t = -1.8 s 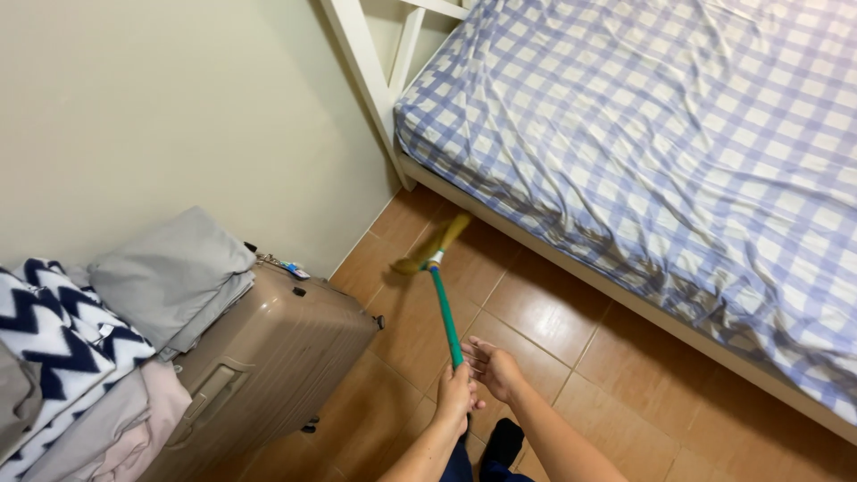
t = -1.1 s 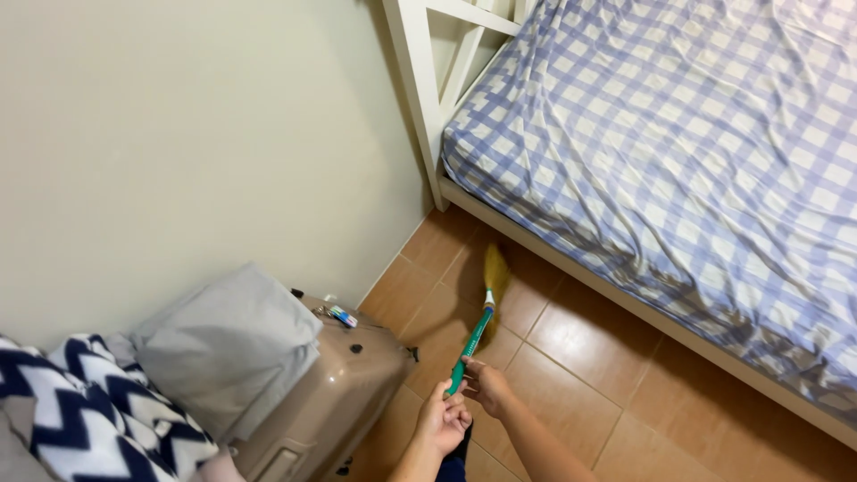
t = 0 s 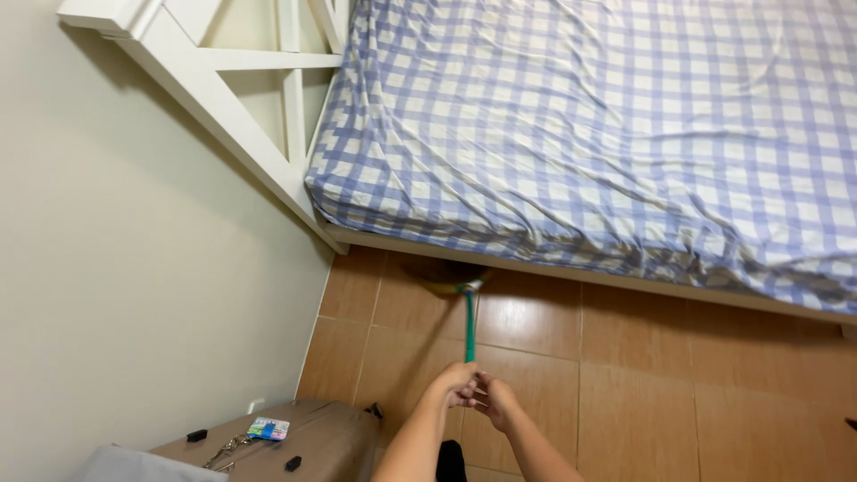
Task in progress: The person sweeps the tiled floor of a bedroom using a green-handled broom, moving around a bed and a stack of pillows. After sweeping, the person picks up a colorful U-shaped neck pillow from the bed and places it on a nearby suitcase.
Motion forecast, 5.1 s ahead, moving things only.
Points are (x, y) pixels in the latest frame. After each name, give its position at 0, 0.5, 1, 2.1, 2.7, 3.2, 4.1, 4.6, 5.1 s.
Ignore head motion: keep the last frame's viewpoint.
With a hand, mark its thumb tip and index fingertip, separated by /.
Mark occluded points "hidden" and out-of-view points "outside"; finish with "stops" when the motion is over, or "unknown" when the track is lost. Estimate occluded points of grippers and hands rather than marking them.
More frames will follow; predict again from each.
green-handled straw broom: (470, 301) (495, 318) (516, 376) (733, 387) outside (731, 355) outside outside outside
left hand: (477, 366)/(480, 376) (465, 424)/(473, 429) (547, 441)/(550, 459) (717, 480)/outside outside (743, 418)/(748, 429) outside outside outside
right hand: (483, 372)/(472, 374) (471, 400)/(459, 395) (543, 430)/(539, 447) (706, 478)/(693, 460) outside (748, 435)/(732, 416) outside outside outside

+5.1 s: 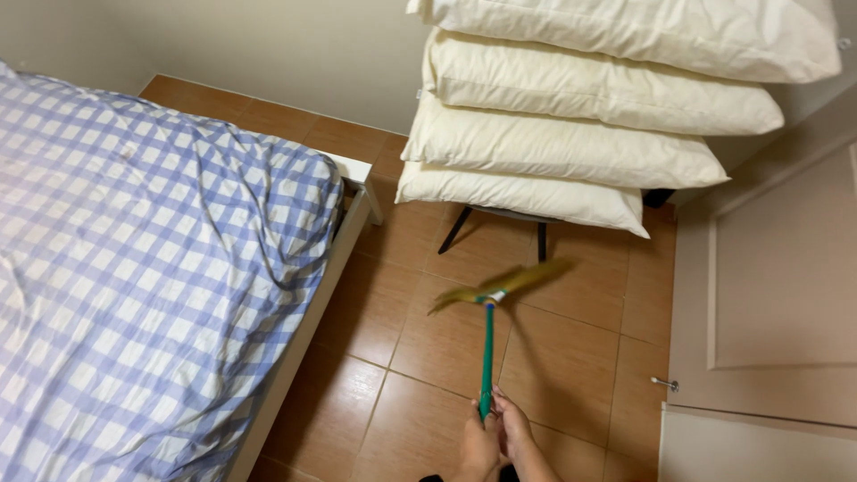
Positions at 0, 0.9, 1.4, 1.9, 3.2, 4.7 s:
green-handled straw broom: (490, 311) (503, 253) (496, 305) (581, 352) (651, 364) outside
left hand: (490, 411)/(479, 399) (528, 329)/(516, 319) (515, 407)/(506, 404) (599, 451)/(597, 454) (610, 450)/(599, 441) outside
right hand: (496, 392)/(488, 383) (543, 341)/(526, 336) (529, 408)/(510, 403) (592, 434)/(569, 431) (634, 450)/(614, 436) outside

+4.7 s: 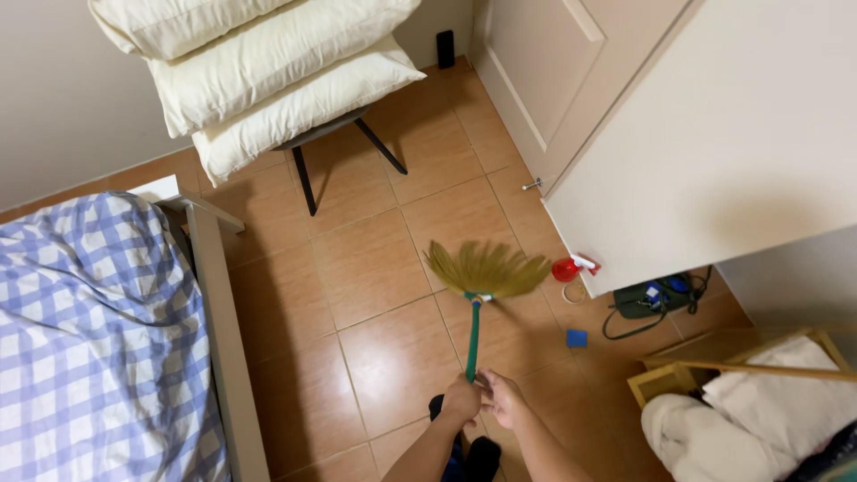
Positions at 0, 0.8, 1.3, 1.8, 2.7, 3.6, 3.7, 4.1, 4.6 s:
green-handled straw broom: (477, 303) (391, 336) (463, 384) (484, 322) (444, 416) outside outside outside outside
left hand: (474, 381)/(473, 376) (401, 394)/(407, 402) (391, 410)/(401, 417) (453, 381)/(457, 377) outside outside outside outside outside
right hand: (485, 368)/(474, 370) (412, 399)/(402, 393) (430, 405)/(414, 395) (466, 395)/(455, 389) (438, 481)/outside outside outside outside outside

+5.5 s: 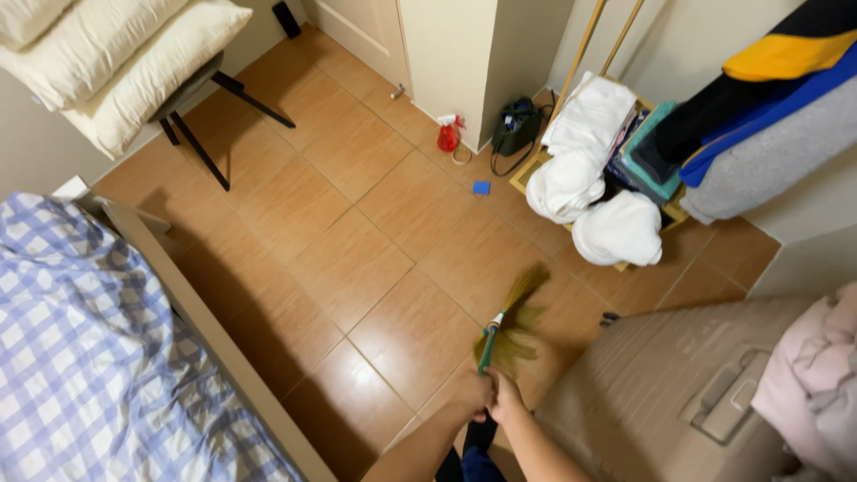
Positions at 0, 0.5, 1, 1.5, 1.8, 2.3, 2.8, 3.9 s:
green-handled straw broom: (493, 329) (571, 316) (482, 260) (429, 278) (375, 236) (348, 155) (306, 142) (348, 98)
left hand: (490, 377)/(491, 393) (521, 335)/(518, 339) (446, 299)/(445, 302) (391, 311)/(388, 315) (359, 259)/(363, 263) (352, 200)/(346, 207) (260, 152)/(261, 159) (360, 123)/(355, 126)
right hand: (488, 368)/(489, 372) (531, 330)/(529, 329) (477, 317)/(472, 313) (410, 315)/(402, 323) (383, 286)/(378, 290) (358, 203)/(349, 205) (312, 181)/(304, 187) (367, 130)/(357, 131)

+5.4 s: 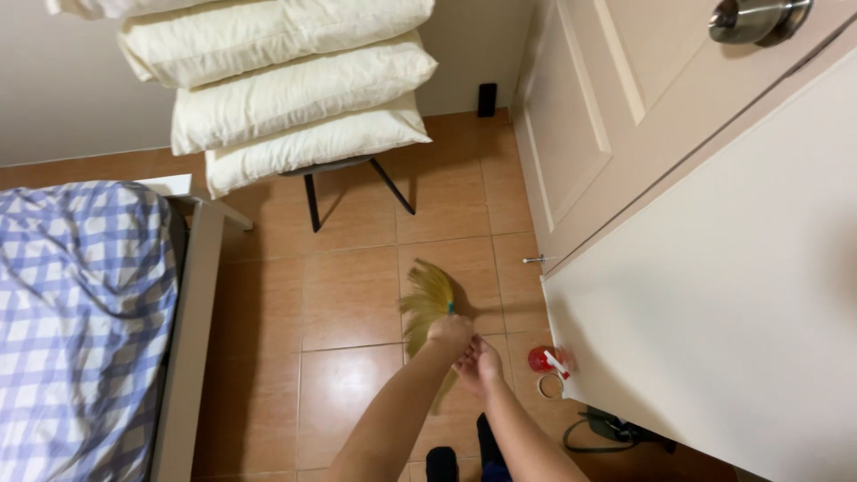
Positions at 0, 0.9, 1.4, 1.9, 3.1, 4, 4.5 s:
green-handled straw broom: (445, 308) (551, 276) (551, 264) (560, 262) (476, 356) hidden hidden
left hand: (464, 330)/(461, 327) (626, 274)/(621, 270) (624, 249)/(619, 243) (620, 243)/(618, 228) (320, 392)/(315, 375) (58, 481)/(66, 466) outside/(2, 334)
right hand: (475, 334)/(470, 339) (621, 282)/(614, 274) (634, 257)/(618, 249) (636, 248)/(622, 237) (344, 346)/(338, 348) (146, 414)/(148, 418) (65, 294)/(61, 291)

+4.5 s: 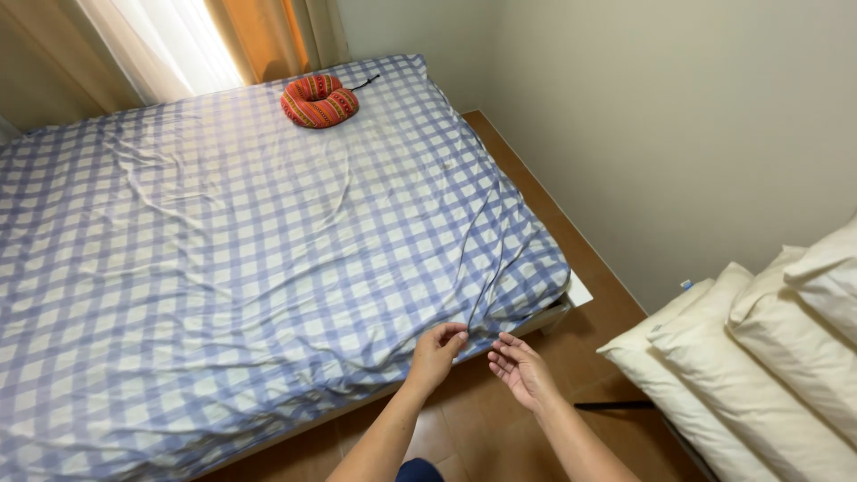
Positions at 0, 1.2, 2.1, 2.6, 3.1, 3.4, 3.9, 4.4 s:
left hand: (463, 335)/(466, 329) (508, 174)/(509, 174) (536, 170)/(531, 172) (529, 125)/(523, 127) (499, 74)/(500, 72) (482, 56)/(481, 58) (449, 49)/(449, 51) (390, 67)/(390, 67)
right hand: (505, 347)/(503, 336) (517, 187)/(513, 186) (528, 150)/(533, 155) (547, 120)/(540, 120) (518, 62)/(514, 66) (489, 57)/(483, 58) (446, 45)/(442, 48) (395, 68)/(397, 72)

